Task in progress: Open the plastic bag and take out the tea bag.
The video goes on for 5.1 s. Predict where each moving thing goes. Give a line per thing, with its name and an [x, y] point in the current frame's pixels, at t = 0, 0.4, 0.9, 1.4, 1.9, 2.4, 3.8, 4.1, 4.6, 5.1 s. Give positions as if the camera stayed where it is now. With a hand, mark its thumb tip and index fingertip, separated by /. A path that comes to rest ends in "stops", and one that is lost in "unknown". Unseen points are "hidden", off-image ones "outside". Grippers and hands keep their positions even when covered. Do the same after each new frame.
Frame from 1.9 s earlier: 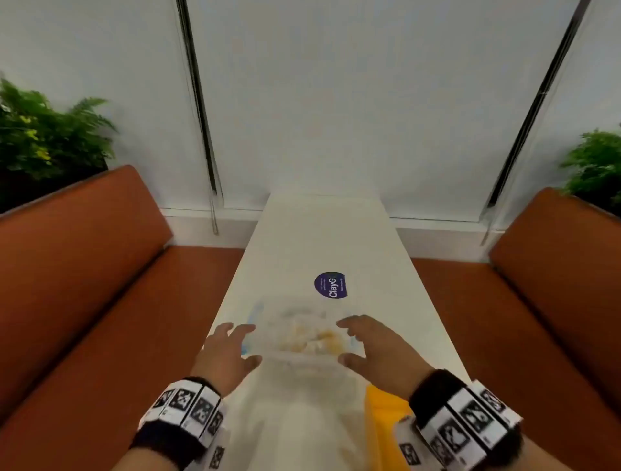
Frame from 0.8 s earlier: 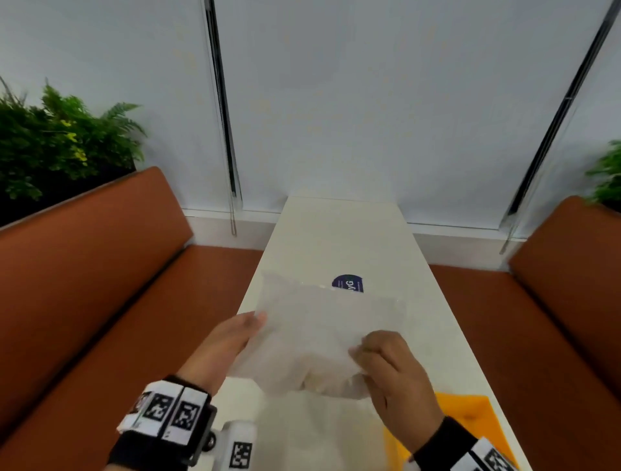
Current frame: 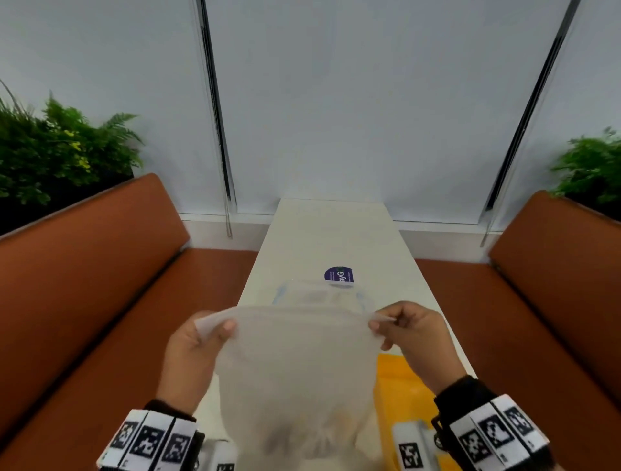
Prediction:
translucent white plastic bag: [298, 381] [333, 412] [326, 398] [302, 404] [287, 412] [323, 391] [313, 416] [302, 427] [319, 423] [312, 428]
left hand: [237, 316]/[241, 319] [367, 333]/[361, 338] [240, 339]/[240, 344] [250, 347]/[251, 352] [290, 327]/[280, 356] [271, 326]/[283, 327] [288, 405]/[294, 402] [277, 415]/[287, 411] [319, 413]/[305, 375] [270, 400]/[282, 402]
right hand: [371, 323]/[374, 325] [366, 334]/[365, 343] [407, 322]/[405, 331] [332, 351]/[337, 358] [293, 397]/[307, 393] [318, 342]/[317, 355] [325, 385]/[306, 388] [328, 385]/[310, 400] [314, 368]/[297, 392] [345, 407]/[352, 401]

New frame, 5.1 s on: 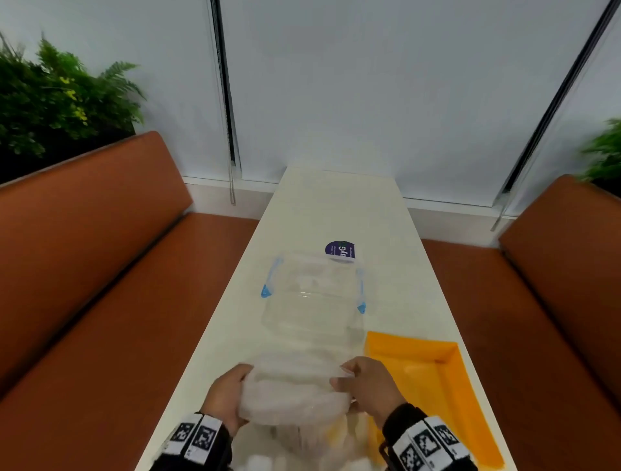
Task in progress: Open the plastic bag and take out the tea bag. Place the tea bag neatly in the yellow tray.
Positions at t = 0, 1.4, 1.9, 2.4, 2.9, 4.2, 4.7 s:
translucent white plastic bag: [296, 400] [299, 413] [282, 403] [283, 394] [283, 394] [287, 387] [287, 387]
bunch of yellow-tagged tea bags: hidden [292, 404] [276, 389] [280, 382] [291, 382] [386, 394] [382, 382]
tea bag with yellow tag: hidden hidden hidden hidden hidden [411, 350] [397, 321]
left hand: [257, 369]/[269, 372] [270, 395]/[293, 371] [249, 385]/[282, 357] [254, 379]/[278, 350] [253, 357]/[261, 336] [402, 402]/[399, 381] [398, 386]/[390, 372]
right hand: [333, 382]/[340, 377] [300, 422]/[302, 383] [290, 398]/[283, 384] [288, 390]/[291, 386] [298, 364]/[304, 353] [425, 338]/[423, 341] [407, 320]/[411, 322]

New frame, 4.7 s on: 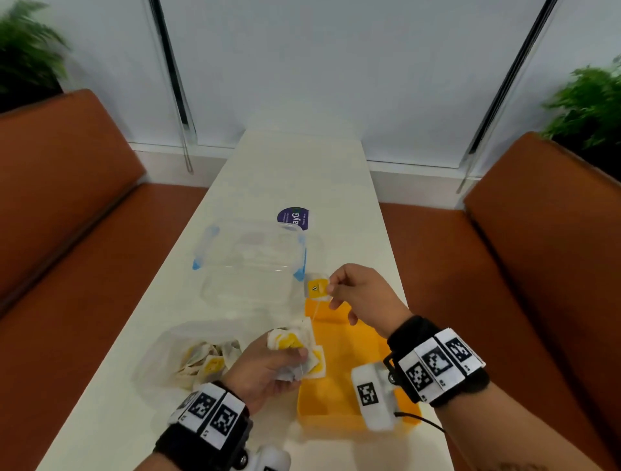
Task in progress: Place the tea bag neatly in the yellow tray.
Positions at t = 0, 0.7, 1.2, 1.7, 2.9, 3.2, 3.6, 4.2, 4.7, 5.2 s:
bunch of yellow-tagged tea bags: [297, 352] [306, 343] [295, 342] [304, 384] [304, 381] [304, 377] [300, 378] [300, 362] [299, 364] [300, 372]
tea bag with yellow tag: [317, 288] [343, 287] [359, 319] [337, 341] [314, 320] [318, 315] [316, 314] stops
tea bag with yellow tag: hidden hidden hidden hidden hidden hidden hidden [316, 343] [335, 322] [315, 331]
left hand: [310, 355]/[308, 340] [314, 335]/[311, 330] [302, 332]/[300, 323] [317, 385]/[314, 370] [315, 381]/[314, 368] [312, 379]/[312, 366] [309, 379]/[310, 366] [313, 358]/[314, 353] [312, 356]/[314, 353] [308, 369]/[312, 363]
right hand: [329, 287]/[330, 289] [355, 288]/[357, 291] [371, 310]/[372, 319] [347, 318]/[341, 323] [324, 301]/[320, 304] [329, 304]/[330, 304] [322, 329]/[323, 323] [329, 343]/[301, 327] [341, 311]/[339, 311] [318, 309]/[312, 311]

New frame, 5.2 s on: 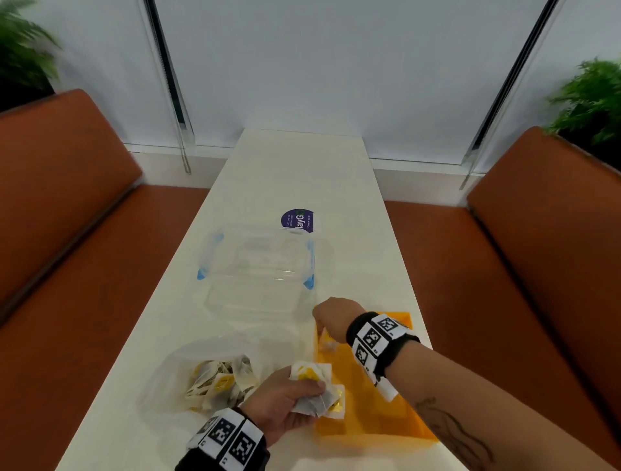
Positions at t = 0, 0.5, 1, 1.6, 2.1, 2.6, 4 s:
bunch of yellow-tagged tea bags: [315, 389] [319, 389] [323, 361] [315, 386] [313, 384] [323, 372] [312, 392]
tea bag with yellow tag: hidden hidden [349, 353] [338, 351] [327, 342] hidden [327, 337]
tea bag with yellow tag: hidden hidden hidden hidden hidden [324, 370] [329, 349]
left hand: [325, 386]/[328, 379] [329, 386]/[331, 377] [334, 353]/[336, 346] [323, 380]/[326, 379] [321, 381]/[324, 374] [303, 332]/[337, 359] [321, 382]/[328, 381]
right hand: [330, 318]/[323, 320] [335, 307]/[325, 298] [348, 353]/[357, 354] [343, 335]/[341, 339] [333, 315]/[330, 316] [333, 359]/[334, 343] [342, 341]/[342, 341]

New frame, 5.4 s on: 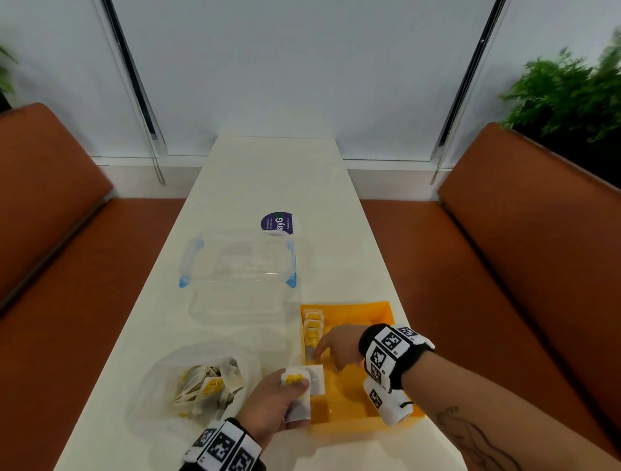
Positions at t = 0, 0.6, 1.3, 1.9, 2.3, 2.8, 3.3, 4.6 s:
bunch of yellow-tagged tea bags: [301, 391] [298, 383] [305, 363] [324, 366] [312, 352] [316, 334] [314, 362] [293, 379]
tea bag with yellow tag: hidden hidden [333, 338] [351, 352] [350, 359] [342, 369] [344, 344] [315, 350]
left hand: [308, 379]/[316, 375] [307, 380]/[314, 368] [326, 355]/[323, 354] [349, 363]/[344, 357] [337, 352]/[332, 338] [337, 338]/[334, 327] [334, 357]/[335, 355] [310, 375]/[310, 370]
right hand: [337, 366]/[315, 352] [331, 336]/[323, 338] [342, 349]/[349, 337] [372, 337]/[357, 344] [354, 366]/[349, 338] [336, 354]/[343, 357] [350, 335]/[351, 342] [328, 338]/[331, 333]

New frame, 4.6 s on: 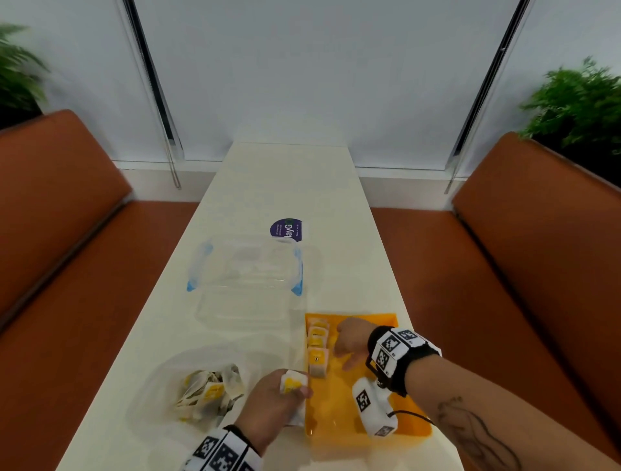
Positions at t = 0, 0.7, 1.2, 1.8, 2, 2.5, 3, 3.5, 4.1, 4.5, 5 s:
tea bag with yellow tag: hidden hidden [337, 433] [335, 431] [328, 429] [324, 398] [325, 379] [319, 363] [318, 365] stops
tea bag with yellow tag: hidden hidden [312, 372] [305, 392] [302, 393] [300, 388] [299, 390] [307, 389] [325, 376] [324, 390] [320, 386]
left hand: [311, 386]/[311, 381] [308, 394]/[312, 387] [318, 398]/[327, 371] [307, 408]/[325, 382] [300, 409]/[318, 381] [301, 402]/[310, 378] [295, 377]/[305, 383] [308, 385]/[310, 368] [305, 372]/[313, 356] [296, 391]/[308, 380] [296, 387]/[305, 379]
right hand: [332, 349]/[336, 344] [327, 356]/[320, 354] [347, 375]/[345, 371] [354, 423]/[343, 420] [351, 425]/[339, 426] [330, 386]/[328, 383] [331, 361]/[327, 356] [321, 336]/[318, 337] [332, 357]/[331, 353] [324, 375]/[320, 370] [335, 366]/[330, 375]

